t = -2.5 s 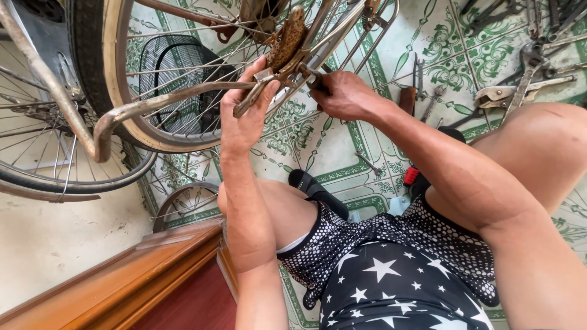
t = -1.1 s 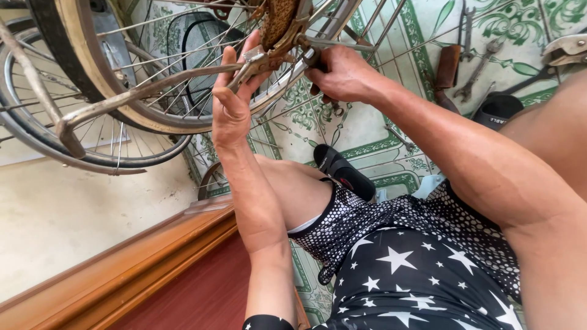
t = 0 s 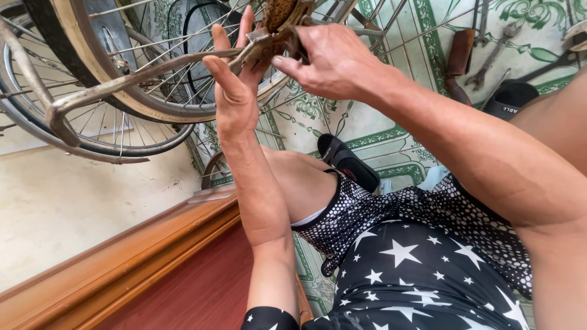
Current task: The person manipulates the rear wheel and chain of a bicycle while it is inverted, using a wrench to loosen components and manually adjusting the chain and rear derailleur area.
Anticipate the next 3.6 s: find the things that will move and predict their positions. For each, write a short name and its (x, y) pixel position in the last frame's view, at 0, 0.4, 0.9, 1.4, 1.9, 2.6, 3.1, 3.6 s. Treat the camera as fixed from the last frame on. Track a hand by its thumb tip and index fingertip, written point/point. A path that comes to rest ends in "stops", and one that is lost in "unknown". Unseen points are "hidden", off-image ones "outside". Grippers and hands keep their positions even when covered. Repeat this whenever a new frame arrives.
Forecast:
small metal wrench: (297, 48) (285, 41) (306, 42) (310, 39) (320, 49) (320, 46) (309, 41) (303, 39)
left hand: (205, 64)/(215, 20) (219, 62)/(228, 14) (220, 66)/(235, 38) (219, 64)/(234, 38) (225, 63)/(223, 23) (232, 71)/(238, 37) (209, 76)/(229, 45) (213, 71)/(230, 35)
right hand: (281, 62)/(304, 60) (257, 63)/(276, 45) (275, 54)/(286, 33) (294, 48)/(295, 20) (311, 55)/(313, 44) (325, 62)/(330, 49) (314, 54)/(320, 52) (316, 56)/(321, 53)

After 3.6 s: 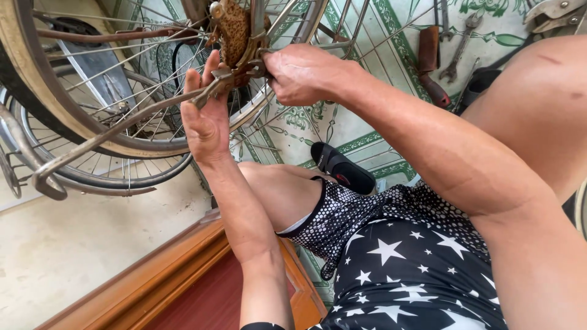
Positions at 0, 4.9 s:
left hand: (185, 110)/(196, 76) (210, 69)/(203, 56)
right hand: (280, 79)/(285, 75) (319, 43)/(320, 45)

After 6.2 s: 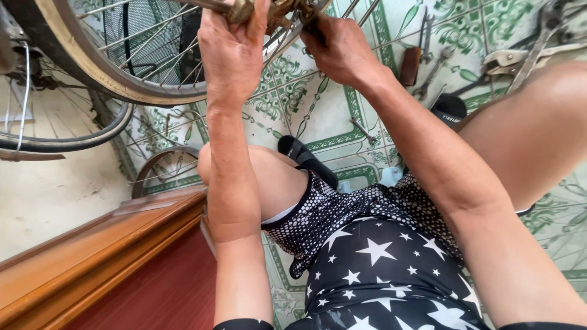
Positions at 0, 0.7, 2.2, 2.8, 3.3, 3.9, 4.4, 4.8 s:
small metal wrench: (314, 27) (352, 19) hidden (419, 12) (316, 81) (304, 59) (301, 66) (302, 40)
left hand: (264, 2)/(250, 11) (284, 9)/outside (229, 59)/(220, 37) (256, 31)/(242, 6) (250, 21)/outside (251, 19)/outside (249, 20)/outside (246, 18)/outside
right hand: (305, 33)/(310, 31) (327, 21)/(337, 35) (509, 296)/(532, 283) (403, 34)/(416, 24) (311, 62)/(309, 53) (297, 45)/(296, 45) (289, 47)/(293, 54) (297, 45)/(293, 33)

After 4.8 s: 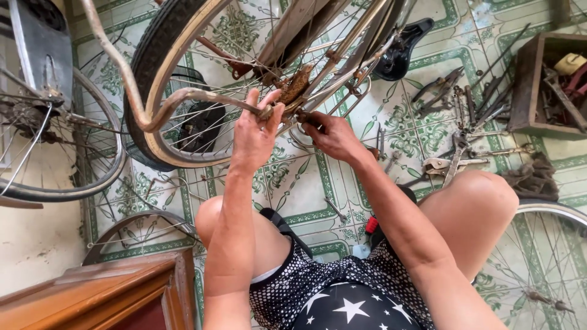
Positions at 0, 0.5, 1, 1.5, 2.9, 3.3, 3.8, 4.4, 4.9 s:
small metal wrench: (310, 123) (314, 139) (290, 147) (307, 119) (287, 148) (302, 141) (305, 141) (305, 124) (297, 145)
right hand: (307, 126)/(302, 118) (309, 129)/(308, 135) (301, 123)/(292, 128) (304, 123)/(307, 121) (299, 123)/(291, 128) (300, 125)/(299, 136) (299, 125)/(299, 135) (302, 128)/(302, 132) (298, 128)/(294, 136)

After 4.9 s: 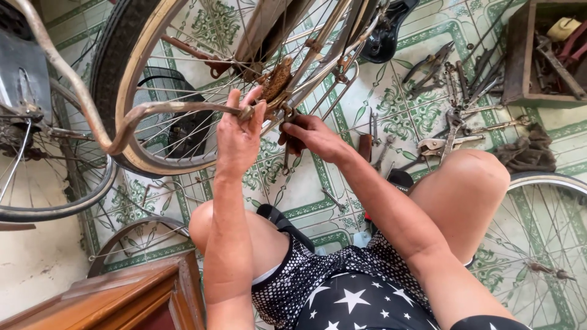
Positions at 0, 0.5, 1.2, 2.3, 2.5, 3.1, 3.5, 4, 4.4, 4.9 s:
small metal wrench: (287, 143) (286, 138) (292, 117) (282, 143) (274, 140) (286, 142) (289, 112) (294, 140) (280, 145) (290, 139)
right hand: (286, 125)/(283, 134) (284, 123)/(281, 134) (288, 122)/(293, 122) (282, 122)/(278, 131) (283, 118)/(275, 124) (282, 121)/(282, 132) (287, 119)/(293, 118) (289, 127)/(289, 135) (284, 122)/(280, 128) (284, 122)/(283, 127)

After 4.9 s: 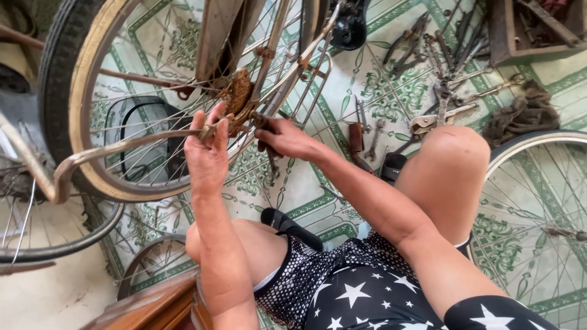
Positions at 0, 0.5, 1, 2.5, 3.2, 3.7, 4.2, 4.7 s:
small metal wrench: (268, 147) (261, 123) (264, 150) (263, 120) (258, 155) (270, 144) (268, 146) (269, 136)
right hand: (257, 132)/(260, 136) (260, 130)/(265, 126) (257, 132)/(260, 143) (261, 128)/(268, 128) (255, 131)/(254, 139) (256, 132)/(263, 139) (255, 136)/(260, 141) (254, 119)/(263, 132)

